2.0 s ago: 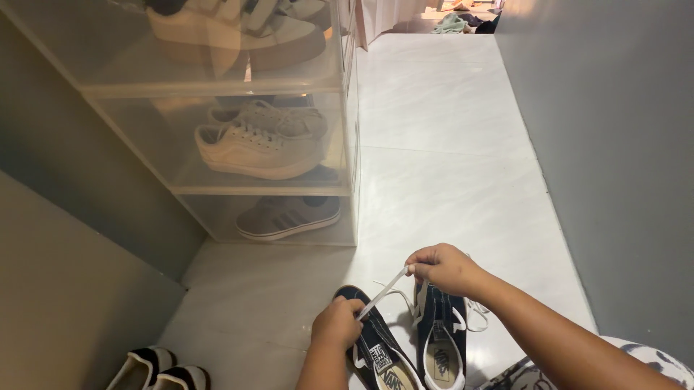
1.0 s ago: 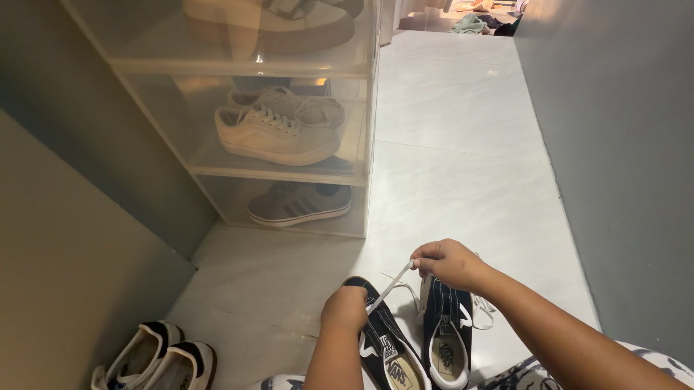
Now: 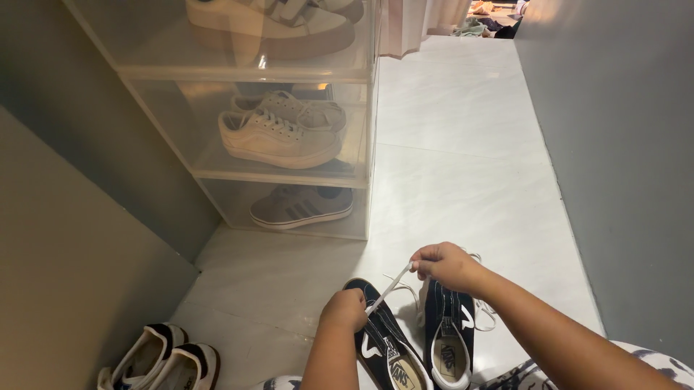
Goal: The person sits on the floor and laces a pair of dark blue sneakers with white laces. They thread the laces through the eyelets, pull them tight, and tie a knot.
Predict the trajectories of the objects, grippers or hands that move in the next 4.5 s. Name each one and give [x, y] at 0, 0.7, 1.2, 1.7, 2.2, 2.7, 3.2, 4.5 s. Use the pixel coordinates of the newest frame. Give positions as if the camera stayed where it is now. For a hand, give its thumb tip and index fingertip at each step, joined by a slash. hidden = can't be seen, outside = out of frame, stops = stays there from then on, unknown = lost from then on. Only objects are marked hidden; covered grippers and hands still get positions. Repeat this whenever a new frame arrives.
dark blue Vans sneaker: [384, 342] [394, 329] [360, 297] [363, 306] [367, 319] [374, 341] stops
white shoelace: [390, 288] [391, 271] [383, 207] [405, 176] [408, 56] [371, 176] [374, 235] [389, 111]
left hand: [360, 308]/[360, 306] [378, 265]/[389, 255] [354, 240]/[359, 248] [407, 160]/[416, 148] [406, 55]/[420, 81] [371, 56]/[389, 60] [366, 118]/[380, 122] [383, 53]/[395, 51]
right hand: [415, 265]/[412, 270] [385, 250]/[384, 246] [420, 176]/[417, 184] [409, 139]/[406, 144] [416, 15]/[403, 31] [404, 225]/[404, 224] [438, 306]/[438, 302] [398, 34]/[393, 30]

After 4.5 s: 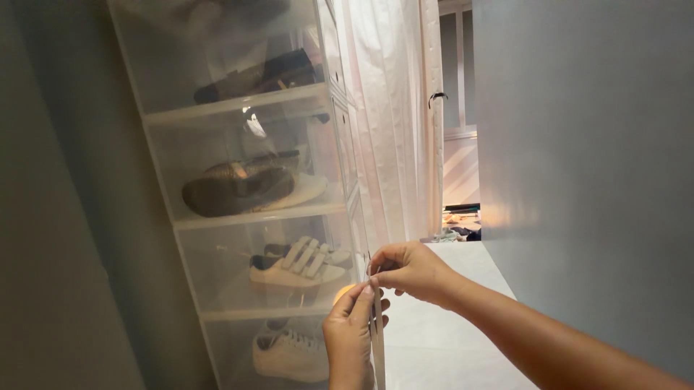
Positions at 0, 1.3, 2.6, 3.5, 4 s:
white shoelace: [376, 320] [369, 321] outside outside [393, 350]
left hand: [368, 289]/[376, 283] [362, 285]/[372, 281] [398, 384]/outside [385, 385]/outside [382, 332]/[382, 313]
right hand: [374, 279]/[372, 275] [361, 276]/[357, 276] outside/[392, 383] [438, 358]/[436, 371] [384, 302]/[382, 307]

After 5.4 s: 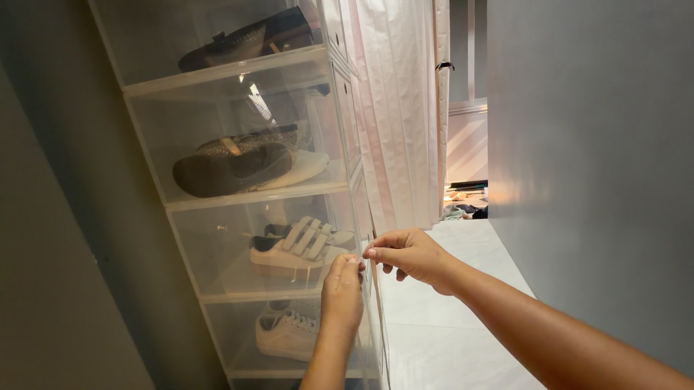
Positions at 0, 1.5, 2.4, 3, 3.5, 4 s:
white shoelace: [376, 298] [413, 365] outside outside outside outside
left hand: [350, 257]/[363, 266] outside outside outside outside outside
right hand: [369, 254]/[367, 259] [406, 301]/[406, 306] [421, 371]/[421, 378] [420, 373]/[421, 380] [421, 371]/[424, 379] [434, 327]/[433, 333]

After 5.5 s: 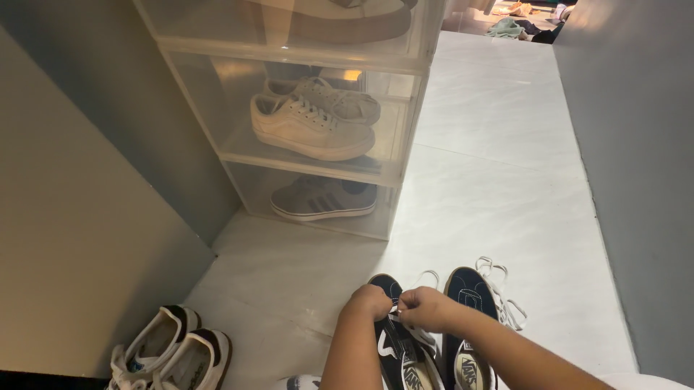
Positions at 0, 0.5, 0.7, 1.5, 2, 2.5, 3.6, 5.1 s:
dark blue Vans sneaker: [402, 341] [404, 335] [423, 341] stops
white shoelace: [412, 322] [420, 292] [421, 253] [461, 87] [476, 109] [486, 226] [460, 283] [475, 138]
left hand: [383, 303]/[380, 302] [392, 296]/[393, 291] [401, 221]/[409, 218] [447, 51]/[444, 44] [470, 45]/[467, 44] [430, 218]/[423, 216] [417, 284]/[415, 279] [483, 61]/[482, 49]
right hand: [402, 319]/[407, 320] [411, 266]/[409, 269] [417, 200]/[413, 202] [491, 21]/[461, 34] [500, 20]/[470, 40] [482, 133]/[474, 130] [469, 251]/[464, 252] [510, 34]/[482, 41]

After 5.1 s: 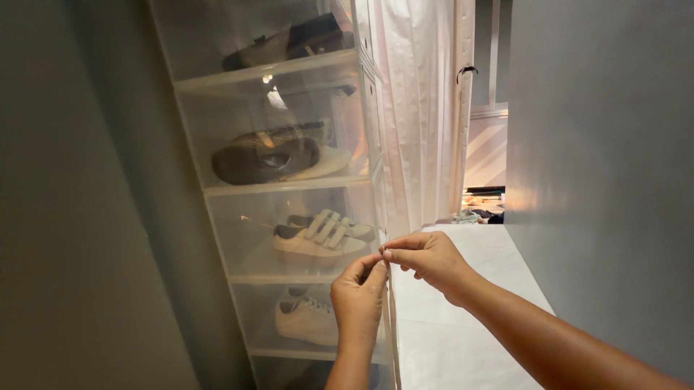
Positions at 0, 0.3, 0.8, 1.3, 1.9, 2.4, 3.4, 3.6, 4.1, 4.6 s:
white shoelace: [389, 298] [384, 295] [379, 307] [382, 311] [406, 317] outside [427, 348] [442, 361] outside outside
left hand: [382, 262]/[384, 255] [375, 263]/[385, 258] [374, 261]/[384, 260] [378, 256]/[389, 259] [403, 309]/[414, 320] [405, 313]/[415, 321] [427, 335]/[436, 349] [426, 382]/outside outside outside
right hand: [387, 253]/[382, 252] [379, 255]/[376, 256] [375, 254]/[372, 251] [381, 248]/[381, 250] [421, 245]/[419, 241] [416, 311]/[409, 325] [468, 292]/[450, 282] [484, 294]/[474, 285] [466, 386]/[437, 354] [437, 389]/[430, 385]

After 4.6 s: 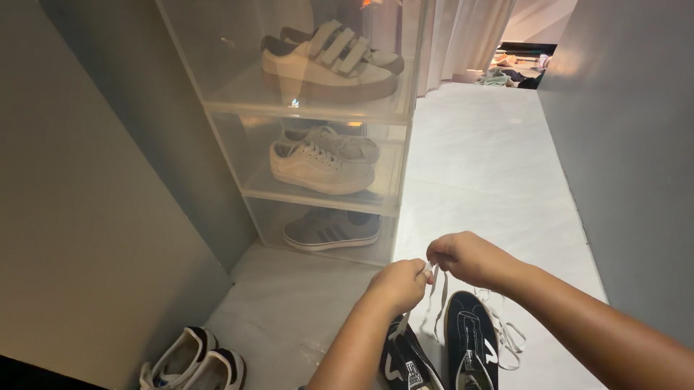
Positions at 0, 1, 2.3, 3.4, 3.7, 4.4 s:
white shoelace: [432, 290] [420, 281] [410, 273] [413, 278] [412, 277] [399, 289]
left hand: [425, 275]/[427, 283] [406, 318]/[408, 318] [408, 296]/[410, 298] [420, 314]/[413, 308] [419, 336]/[415, 313] [396, 245]/[405, 250]
right hand: [439, 267]/[431, 262] [434, 263]/[429, 264] [432, 264]/[424, 238] [422, 318]/[423, 327] [421, 318]/[423, 323] [427, 314]/[432, 314]

